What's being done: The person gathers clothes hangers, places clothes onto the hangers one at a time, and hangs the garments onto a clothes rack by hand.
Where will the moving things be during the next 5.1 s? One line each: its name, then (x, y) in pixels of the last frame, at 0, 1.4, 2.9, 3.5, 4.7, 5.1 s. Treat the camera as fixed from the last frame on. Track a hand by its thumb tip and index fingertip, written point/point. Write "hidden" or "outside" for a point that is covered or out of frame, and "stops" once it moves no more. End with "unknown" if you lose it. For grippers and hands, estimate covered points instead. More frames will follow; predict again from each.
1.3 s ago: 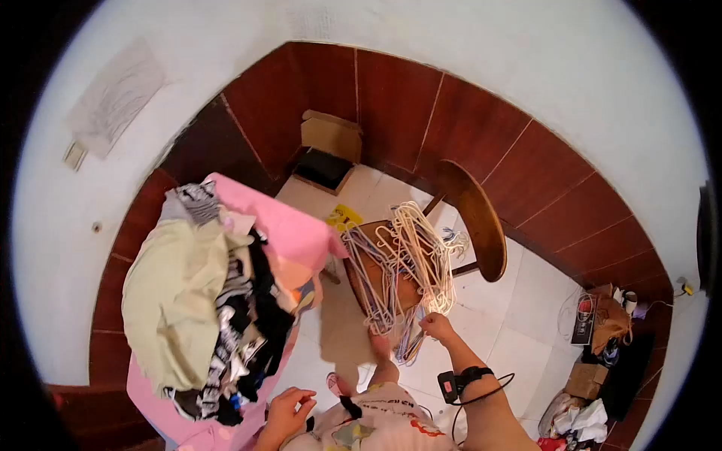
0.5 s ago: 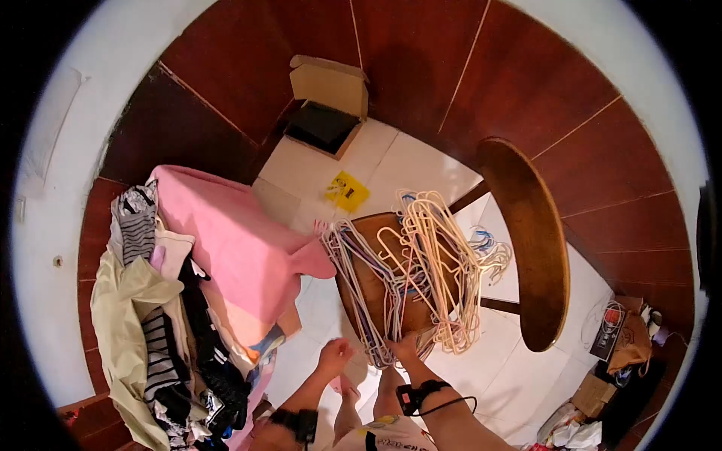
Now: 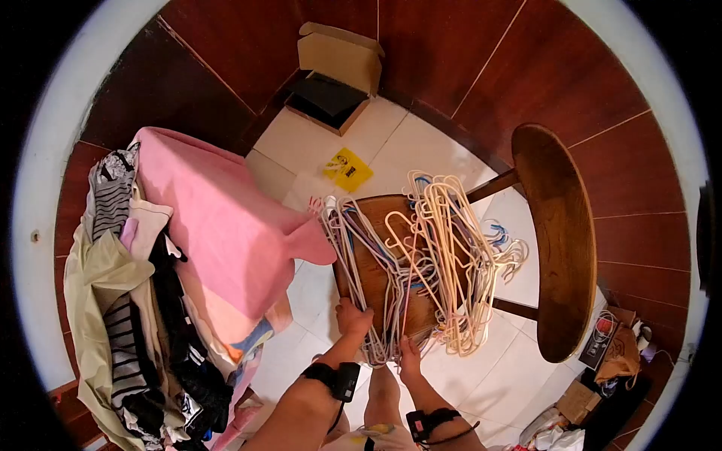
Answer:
bunch of lilac, white and blue hangers: (367, 282) (344, 288) (361, 396) (345, 392) (355, 397) (354, 396)
small bunch of cream hangers: (446, 262) (441, 250) (431, 258) (403, 270) stops
pile of peach hangers: (457, 265) (457, 265) (445, 254) (417, 270) stops
left hand: (368, 306)/(347, 300) (333, 321)/(331, 315) (337, 428)/(337, 428) (320, 424)/(322, 426) (322, 432)/(325, 428) (319, 431)/(323, 424)
right hand: (402, 335)/(399, 341) (428, 306)/(432, 300) (384, 304)/(391, 277) (367, 312)/(362, 292) (378, 318)/(366, 301) (379, 320)/(365, 305)

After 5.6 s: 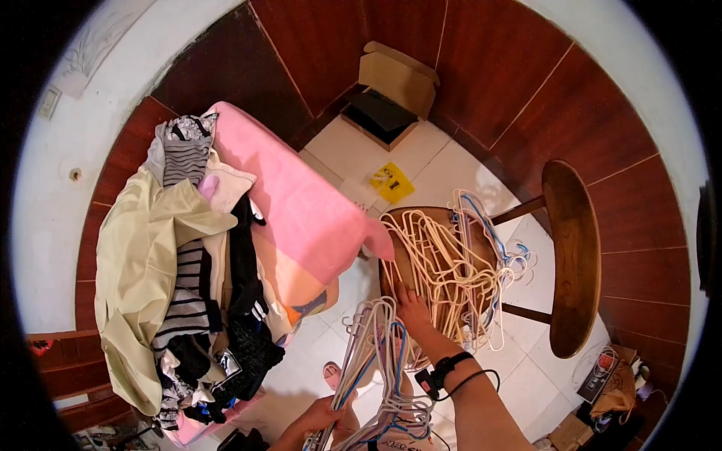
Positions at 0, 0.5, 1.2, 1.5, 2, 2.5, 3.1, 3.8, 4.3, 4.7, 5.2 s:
bunch of lilac, white and blue hangers: (378, 380) (371, 379) (363, 382) (363, 383) (369, 412) outside outside (121, 387) (137, 357) (131, 355) (125, 359)
small bunch of cream hangers: (443, 276) (443, 275) (445, 275) (451, 276) (485, 305) outside (84, 411) (88, 379) (103, 371) (114, 366) (122, 360)
pile of peach hangers: (442, 278) (437, 278) (435, 298) stops
left hand: (344, 409)/(346, 406) (340, 409)/(340, 407) (334, 412)/(333, 412) (333, 416)/(331, 414) (329, 441)/(331, 431) outside outside (131, 397)/(130, 398) (142, 368)/(145, 366) (129, 368)/(139, 362) (133, 384)/(127, 371)
right hand: (404, 310)/(398, 298) (398, 308)/(392, 292) (429, 304)/(434, 302) (432, 301)/(434, 301) (493, 354)/(494, 349) outside (111, 448)/(116, 450) (93, 389)/(99, 396) (106, 373)/(110, 381) (119, 367)/(124, 374) (135, 373)/(137, 365)

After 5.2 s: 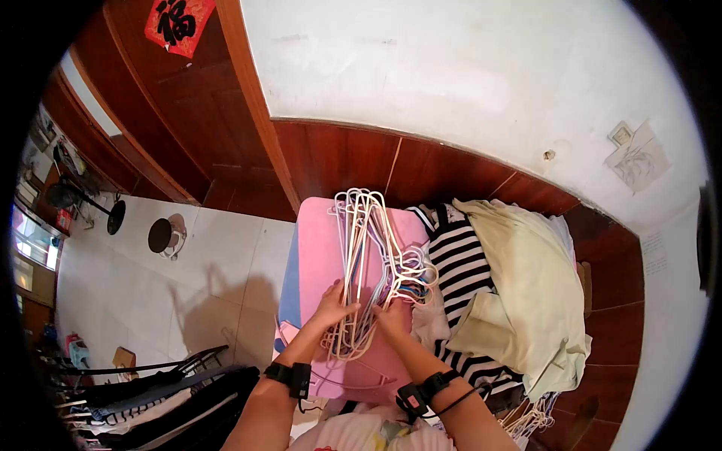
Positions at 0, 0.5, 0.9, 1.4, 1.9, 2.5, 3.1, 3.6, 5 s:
pale green collared shirt: (525, 288) (525, 288) (525, 288) (519, 294) (520, 355) outside outside outside outside
left hand: (357, 307)/(342, 277) (341, 332)/(338, 339) (480, 394)/(477, 392) (546, 397)/(557, 388) outside outside outside outside outside
right hand: (375, 302)/(383, 296) (432, 340)/(431, 334) (569, 359)/(580, 349) (589, 380)/(592, 376) outside outside (385, 316)/(383, 324) (401, 282)/(390, 289) outside

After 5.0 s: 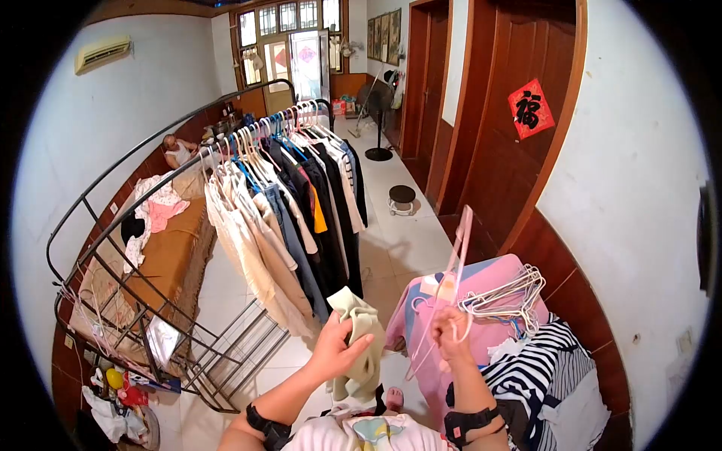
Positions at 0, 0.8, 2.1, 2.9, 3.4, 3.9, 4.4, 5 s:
pale green collared shirt: (357, 344) (330, 361) (366, 365) (358, 359) (307, 353) (306, 350) (326, 369) (290, 358)
pink plastic hanger: (449, 293) (343, 285) (395, 287) (399, 294) (398, 331) (364, 348) (345, 355) (310, 326)
left hand: (373, 336)/(373, 318) (285, 332)/(314, 338) (306, 357)/(312, 341) (315, 346)/(328, 339) (291, 331)/(299, 329) (350, 354)/(350, 344) (364, 356)/(353, 346) (310, 319)/(300, 311)
right hand: (429, 318)/(427, 314) (341, 360)/(340, 351) (405, 333)/(396, 320) (411, 332)/(406, 318) (441, 343)/(425, 334) (375, 353)/(367, 354) (363, 355)/(362, 351) (374, 351)/(372, 343)

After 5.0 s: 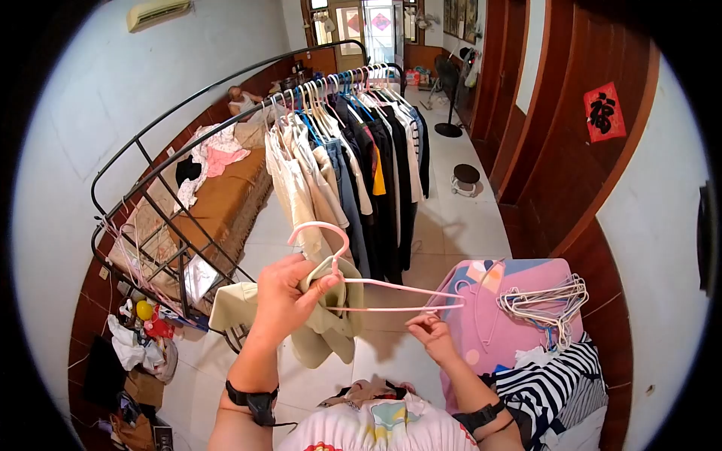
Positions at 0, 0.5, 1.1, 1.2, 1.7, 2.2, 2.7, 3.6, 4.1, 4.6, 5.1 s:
pale green collared shirt: (310, 316) (329, 321) (338, 322) (337, 322) (328, 325) (328, 338) (314, 338) (194, 302) (266, 344) (206, 301) (213, 231)
pink plastic hanger: (338, 288) (329, 298) (310, 310) (309, 313) (303, 305) (300, 315) (318, 316) (311, 247) (319, 304) (287, 277) (283, 222)
left hand: (340, 280)/(333, 269) (319, 294)/(309, 286) (301, 312)/(280, 320) (298, 313)/(280, 320) (293, 306)/(285, 311) (295, 310)/(288, 320) (296, 317)/(300, 313) (253, 271)/(246, 261) (279, 316)/(276, 302) (253, 286)/(254, 274) (246, 235)/(240, 228)
right hand: (403, 327)/(403, 319) (401, 319)/(400, 311) (430, 305)/(424, 296) (429, 305)/(423, 295) (421, 314)/(411, 305) (404, 320)/(400, 302) (407, 319)/(398, 311) (411, 254)/(406, 246) (373, 325)/(372, 309) (326, 284)/(329, 274) (323, 228)/(325, 223)

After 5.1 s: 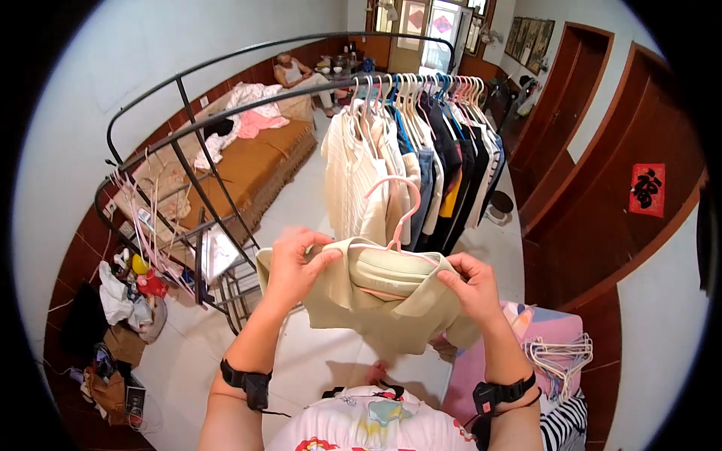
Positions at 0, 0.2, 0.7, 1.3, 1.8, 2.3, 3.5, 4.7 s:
pale green collared shirt: (378, 299) (430, 242) (431, 223) (362, 152) (329, 123) (336, 117) (412, 296) hidden
pink plastic hanger: (393, 250) (401, 206) (373, 207) (356, 136) (352, 121) (358, 123) hidden hidden
left hand: (336, 254)/(329, 241) (370, 248)/(364, 233) (331, 209)/(328, 194) (338, 132)/(337, 124) (340, 117)/(344, 112) (339, 124)/(338, 110) outside outside
right hand: (440, 271)/(439, 264) (449, 234)/(446, 230) (439, 233)/(432, 221) (403, 206)/(400, 204) (370, 162)/(371, 162) (375, 191)/(381, 188) outside outside

